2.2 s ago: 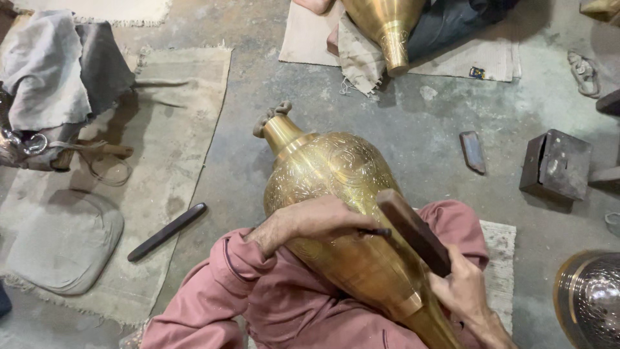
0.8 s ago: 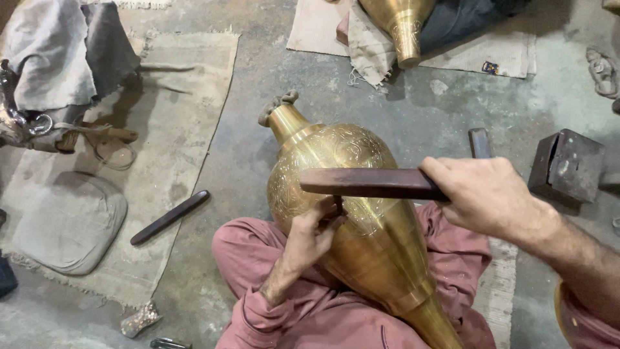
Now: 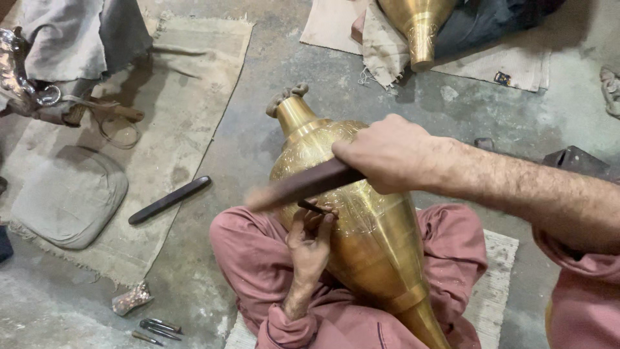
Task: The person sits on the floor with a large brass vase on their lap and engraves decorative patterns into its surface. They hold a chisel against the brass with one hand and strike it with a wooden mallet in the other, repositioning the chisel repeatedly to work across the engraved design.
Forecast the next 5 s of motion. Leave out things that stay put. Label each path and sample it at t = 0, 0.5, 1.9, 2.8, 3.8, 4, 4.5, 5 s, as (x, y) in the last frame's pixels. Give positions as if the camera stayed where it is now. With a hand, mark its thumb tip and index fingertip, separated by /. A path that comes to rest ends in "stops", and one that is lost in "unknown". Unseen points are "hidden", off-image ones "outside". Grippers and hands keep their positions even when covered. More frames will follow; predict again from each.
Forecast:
dark wooden mallet stick: (329, 175) (317, 191) (299, 203) (326, 190) (330, 162) (313, 181) (296, 191) (311, 210)
small dark metal chisel: (316, 208) (318, 215) (317, 222) (326, 214) (315, 212) (316, 213) (316, 217) (326, 222)
left hand: (329, 218)/(319, 203) (330, 219)/(320, 212) (335, 223)/(324, 215) (338, 222)/(331, 216) (329, 220)/(317, 203) (329, 221)/(320, 208) (332, 222)/(323, 215) (336, 225)/(319, 219)
right hand: (364, 167)/(355, 153) (341, 173)/(339, 162) (325, 189)/(331, 178) (360, 178)/(353, 165) (367, 163)/(356, 149) (347, 169)/(338, 158) (333, 179)/(330, 169) (320, 193)/(329, 183)

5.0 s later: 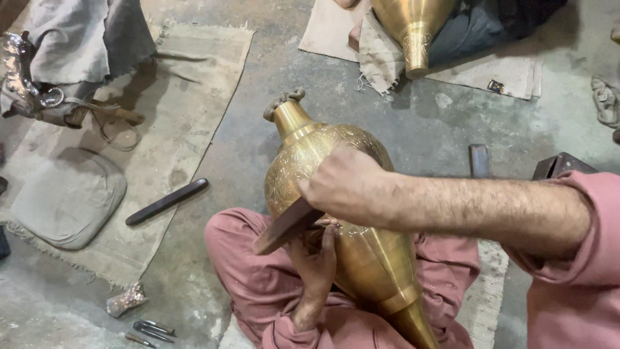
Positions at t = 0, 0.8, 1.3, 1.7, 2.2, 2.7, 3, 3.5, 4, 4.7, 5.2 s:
dark wooden mallet stick: (305, 211) (278, 240) (293, 231) (305, 221) (363, 170) (318, 183) (300, 193) (304, 200) (339, 184) (340, 187) (344, 189)
left hand: (331, 228)/(314, 222) (330, 231)/(310, 222) (333, 232)/(322, 224) (324, 229)/(312, 217) (328, 227)/(313, 213) (328, 227)/(320, 218) (331, 229)/(319, 222) (331, 232)/(321, 226) (335, 236)/(326, 229) (332, 236)/(317, 224) (333, 236)/(327, 226)
right hand: (314, 195)/(323, 185) (313, 215)/(317, 201) (320, 215)/(321, 203) (336, 207)/(335, 189) (384, 179)/(373, 159) (326, 183)/(326, 171) (324, 184)/(316, 174) (326, 191)/(322, 183) (330, 196)/(333, 182) (341, 187)/(353, 179) (342, 193)/(347, 180)

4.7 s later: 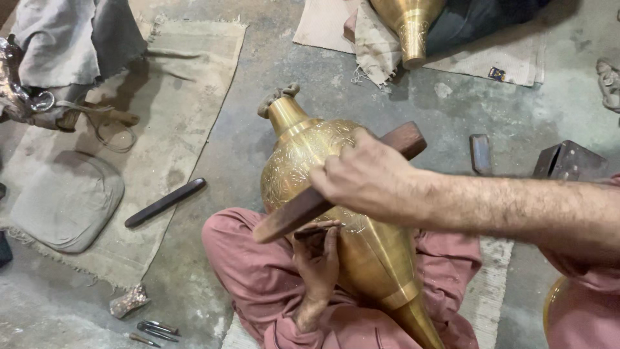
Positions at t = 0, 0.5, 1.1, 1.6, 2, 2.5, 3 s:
dark wooden mallet stick: (337, 184) (341, 186) (350, 191) (448, 208) (450, 214) (449, 209) (414, 220)
small dark metal chisel: (315, 230) (330, 227) (290, 222) (258, 218) (281, 214) (318, 213) (366, 222)
left hand: (332, 232)/(316, 221) (333, 233)/(327, 223) (331, 233)/(307, 220) (279, 227)/(265, 211) (296, 230)/(288, 212) (323, 229)/(321, 212) (343, 233)/(368, 212)
right hand: (338, 184)/(351, 175) (339, 190)/(344, 177) (341, 197)/(340, 180) (411, 216)/(421, 208) (431, 227)/(430, 232) (431, 228)/(435, 234) (427, 249)/(438, 236)

